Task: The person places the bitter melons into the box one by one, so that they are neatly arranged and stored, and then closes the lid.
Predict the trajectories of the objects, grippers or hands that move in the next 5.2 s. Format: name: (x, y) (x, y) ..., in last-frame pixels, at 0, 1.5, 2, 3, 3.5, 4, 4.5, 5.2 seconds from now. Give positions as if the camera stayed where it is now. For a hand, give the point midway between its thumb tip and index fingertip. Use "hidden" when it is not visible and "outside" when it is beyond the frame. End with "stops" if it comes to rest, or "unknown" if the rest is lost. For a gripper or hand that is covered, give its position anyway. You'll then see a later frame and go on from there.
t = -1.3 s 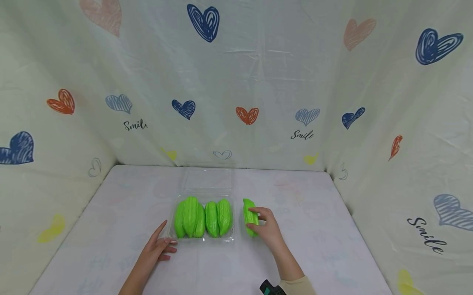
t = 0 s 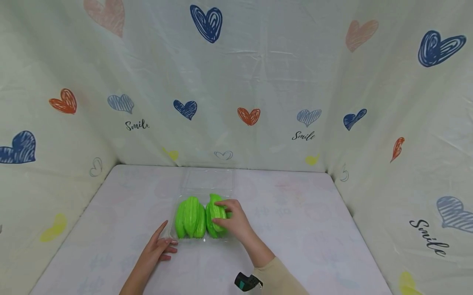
green bitter melon: (217, 213) (209, 214) stops
right hand: (210, 214) (200, 215) (200, 217) (202, 215) (212, 205) (227, 194) (233, 189) (232, 189)

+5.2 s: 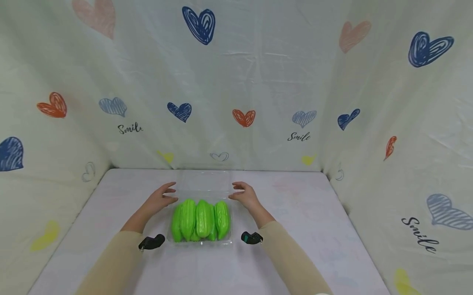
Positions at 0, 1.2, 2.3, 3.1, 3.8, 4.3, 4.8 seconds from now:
left hand: (172, 192) (170, 191) (169, 191) (170, 192) (169, 193) (166, 200) (164, 208)
right hand: (228, 191) (228, 191) (230, 190) (229, 191) (228, 193) (229, 198) (230, 203)

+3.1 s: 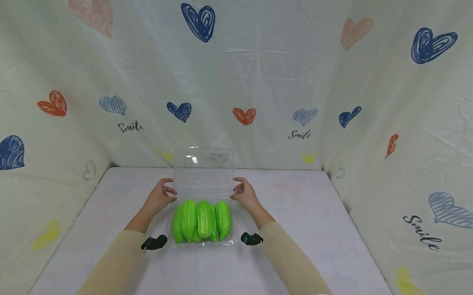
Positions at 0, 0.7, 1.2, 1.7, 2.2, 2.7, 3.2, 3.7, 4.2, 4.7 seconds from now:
left hand: (170, 190) (170, 191) (166, 198) (165, 206) (165, 211) (162, 214) (158, 222) (159, 233) stops
right hand: (229, 189) (228, 191) (230, 196) (231, 201) (233, 206) (234, 210) (233, 213) (233, 216) (234, 222) (237, 228)

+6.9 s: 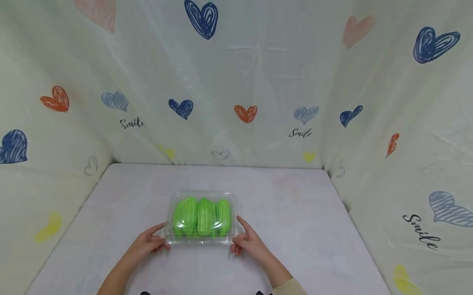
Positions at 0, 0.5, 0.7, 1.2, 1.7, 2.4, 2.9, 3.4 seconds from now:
green bitter melon: (205, 216) (205, 216) (205, 217) (205, 216) (215, 212) (231, 203) (238, 197) (242, 192)
clear plastic clamshell box: (201, 217) (201, 218) (201, 218) (202, 217) (212, 211) (226, 204) (234, 198) (238, 193)
left hand: (160, 235) (160, 236) (159, 236) (161, 234) (172, 229) (191, 220) (201, 210) (205, 206)
right hand: (233, 230) (233, 230) (233, 230) (233, 230) (242, 225) (256, 216) (264, 211) (267, 206)

